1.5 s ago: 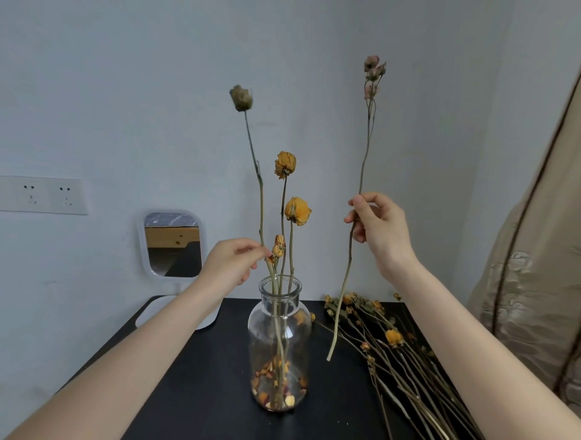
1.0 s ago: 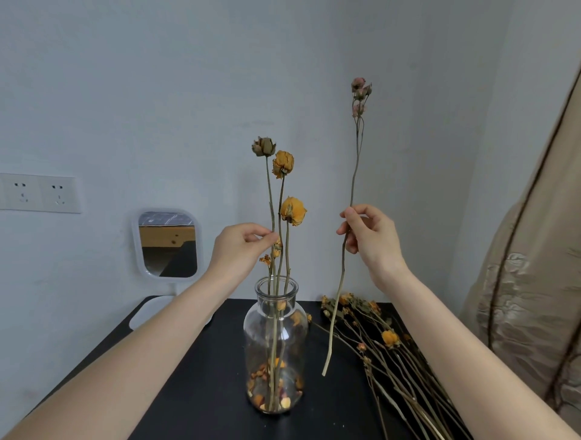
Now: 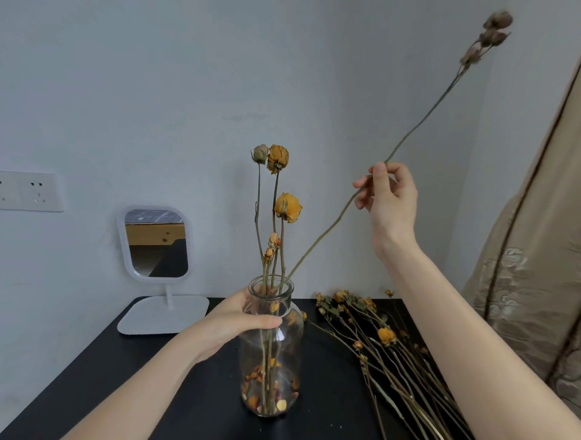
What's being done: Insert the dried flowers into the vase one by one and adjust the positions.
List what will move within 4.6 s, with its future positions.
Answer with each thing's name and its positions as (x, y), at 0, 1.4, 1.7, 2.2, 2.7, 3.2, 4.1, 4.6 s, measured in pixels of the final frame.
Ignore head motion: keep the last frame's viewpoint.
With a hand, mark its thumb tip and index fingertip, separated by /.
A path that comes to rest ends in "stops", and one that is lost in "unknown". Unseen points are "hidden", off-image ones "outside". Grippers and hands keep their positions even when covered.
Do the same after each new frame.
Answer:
clear glass vase: (271, 349) (289, 343) (291, 343) (298, 341) (285, 333) stops
dried pink rosebud spray: (381, 168) (304, 248) (303, 250) (302, 251) stops
dried branching spray with several yellow buds: hidden hidden hidden hidden hidden (380, 362) (387, 356) (393, 347)
left hand: (287, 322)/(282, 294) (316, 303)/(290, 284) (314, 302)/(287, 287) (313, 294)/(276, 285) (353, 388)/(351, 377) (380, 350)/(376, 375) (390, 341)/(385, 351) (391, 326)/(391, 336)
right hand: (380, 165)/(371, 173) (304, 221)/(298, 242) (303, 225)/(298, 245) (298, 231)/(294, 242) (375, 305)/(372, 307) (410, 349)/(412, 344) (408, 353)/(415, 359) (416, 338)/(421, 351)

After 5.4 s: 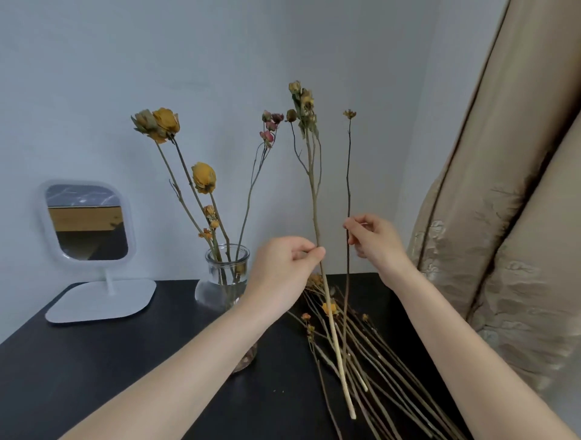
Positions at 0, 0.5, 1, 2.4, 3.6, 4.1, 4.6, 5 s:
clear glass vase: (222, 295) (222, 295) (222, 295) (222, 295) (229, 313) (236, 313) stops
dried branching spray with several yellow buds: (319, 245) (189, 112) (166, 111) (230, 220) stops
thin dark stem with small orange flower: (348, 236) (311, 194) (303, 196) (293, 215) (318, 155) (279, 179) (253, 219) (251, 223)
left hand: (325, 246)/(329, 257) (197, 125)/(208, 133) (171, 117)/(179, 121) (238, 203)/(231, 229) (249, 279)/(233, 254) (257, 276)/(242, 254) stops
right hand: (346, 220)/(342, 224) (313, 179)/(309, 185) (304, 182)/(299, 188) (293, 201)/(287, 207) (322, 153)/(312, 161) (281, 172)/(274, 180) (240, 203)/(242, 209) (253, 193)/(246, 209)

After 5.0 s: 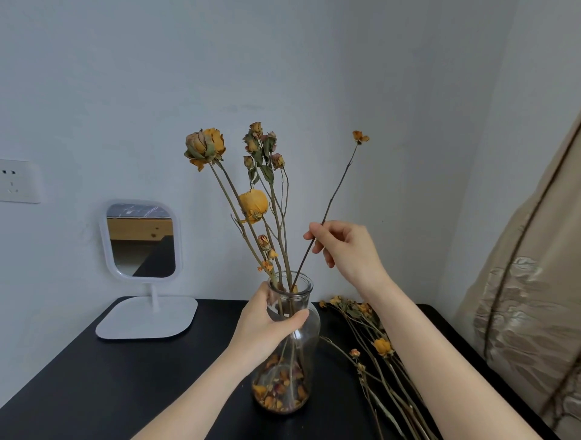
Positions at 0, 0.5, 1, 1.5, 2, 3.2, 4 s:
thin dark stem with small orange flower: (308, 251) (321, 257) stops
dried orange rose on long stem: hidden hidden hidden hidden (397, 396) (396, 395) (390, 366)
leafy thick stem with pale yellow flower: hidden hidden hidden hidden (424, 382) (429, 359) (422, 346)
left hand: (310, 309)/(292, 286) (311, 307)/(293, 283) (307, 367)/(280, 357) (394, 372)/(395, 375) (397, 378)/(388, 395) (390, 382)/(379, 389) (387, 353)/(389, 370)
right hand: (312, 221)/(304, 237) (316, 241)/(314, 236) (390, 312)/(388, 311) (424, 369)/(428, 368) (417, 379)/(422, 385) (422, 352)/(425, 359) (416, 343)/(418, 351)

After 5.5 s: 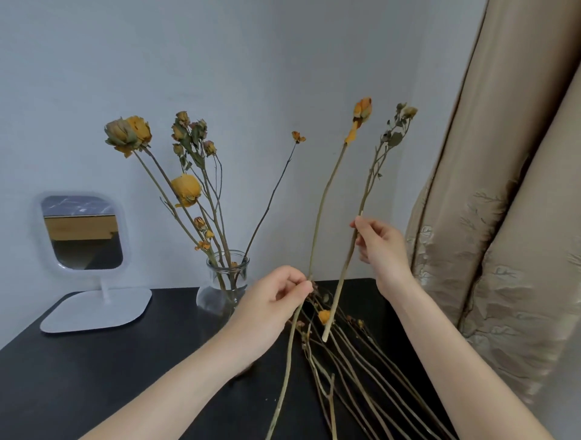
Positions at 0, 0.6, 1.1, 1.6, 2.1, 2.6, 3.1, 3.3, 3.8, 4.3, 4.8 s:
clear glass vase: (221, 304) (221, 304) (221, 304) (221, 304) (221, 304) (221, 304) (221, 304) (226, 317) stops
dried orange rose on long stem: (308, 281) (167, 98) (190, 157) (181, 147) (216, 212) (224, 226) (213, 219) stops
leafy thick stem with pale yellow flower: (358, 222) (321, 218) (317, 230) (313, 235) (310, 241) (307, 247) (305, 221) (312, 203) (324, 179) (314, 176) (255, 237)
left hand: (310, 281)/(315, 289) (182, 107)/(188, 116) (205, 163)/(210, 172) (197, 152)/(201, 156) (231, 212)/(229, 217) (234, 189)/(237, 192) (219, 294)/(192, 271) (240, 290)/(230, 262) (251, 280)/(232, 265) (251, 276)/(233, 257) (252, 276)/(233, 259)
right hand: (359, 217)/(347, 222) (321, 214)/(310, 221) (317, 225)/(307, 231) (312, 230)/(301, 236) (309, 236)/(299, 242) (307, 242)/(297, 248) (301, 223)/(290, 229) (310, 202)/(298, 210) (321, 178)/(307, 185) (311, 176)/(297, 181) (239, 247)/(242, 255)

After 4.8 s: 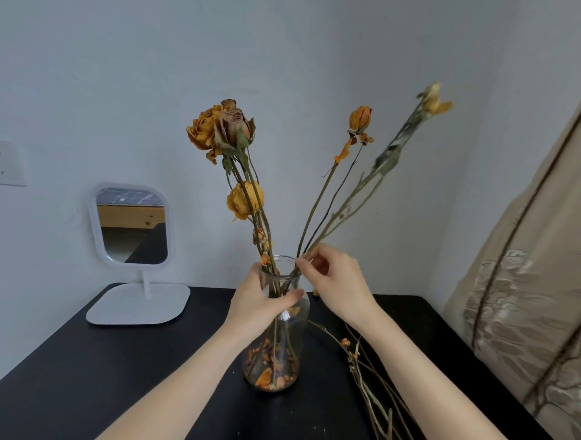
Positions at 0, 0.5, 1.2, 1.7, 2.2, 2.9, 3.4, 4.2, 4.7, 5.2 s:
leafy thick stem with pale yellow flower: (313, 247) (295, 238) (291, 234) (290, 241) stops
short forked twig with orange bud: (368, 399) (368, 399) (368, 399) (368, 399) (368, 401) (362, 400) (352, 397) (345, 340) (376, 222) (330, 228)
dark bent stem with small bud: hidden hidden hidden hidden hidden (392, 379) (391, 383) (388, 321) (374, 314) (373, 319)
left hand: (307, 290)/(285, 268) (306, 290)/(285, 269) (303, 291)/(285, 262) (280, 332)/(240, 302) (365, 377)/(358, 382) (356, 371)/(349, 384) (351, 363)/(342, 372) (344, 329)/(342, 335) (356, 228)/(353, 226) (315, 231)/(315, 229)
right hand: (297, 257)/(299, 266) (298, 233)/(298, 240) (293, 238)/(294, 248) (353, 278)/(349, 276) (412, 360)/(411, 363) (378, 366)/(386, 369) (378, 376)/(383, 383) (383, 313)/(378, 318) (368, 309)/(363, 318) (368, 312)/(363, 318)

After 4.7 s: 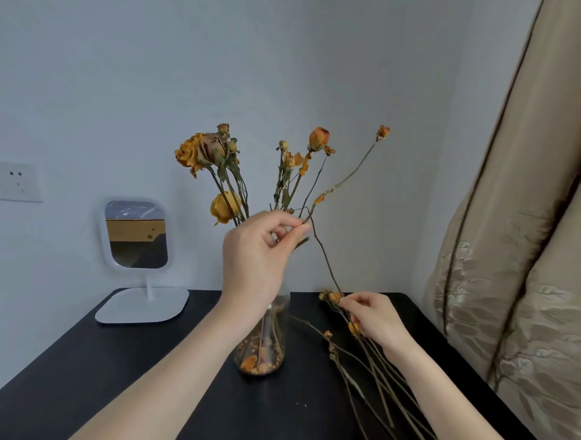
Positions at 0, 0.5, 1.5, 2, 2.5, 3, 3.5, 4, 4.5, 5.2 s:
clear glass vase: (268, 327) (268, 327) (268, 327) (268, 327) (268, 318) (247, 314) stops
short forked twig with orange bud: (310, 213) (282, 221) (262, 252) (257, 254) (234, 250) stops
dark bent stem with small bud: (345, 301) (345, 306) (335, 309) (333, 309) (326, 279) (337, 218) (326, 180) (271, 211) (261, 215) (264, 239)
left hand: (310, 222)/(308, 221) (283, 228)/(283, 226) (270, 251)/(261, 244) (267, 260)/(256, 247) (286, 275)/(249, 259) (265, 282)/(250, 262) (266, 280)/(246, 258) stops
right hand: (340, 297)/(336, 305) (340, 300)/(336, 305) (331, 304)/(328, 310) (329, 303)/(325, 308) (322, 273)/(317, 278) (335, 219)/(325, 224) (324, 184)/(314, 188) (272, 209)/(264, 215) (253, 210)/(251, 217) (259, 234)/(255, 242)

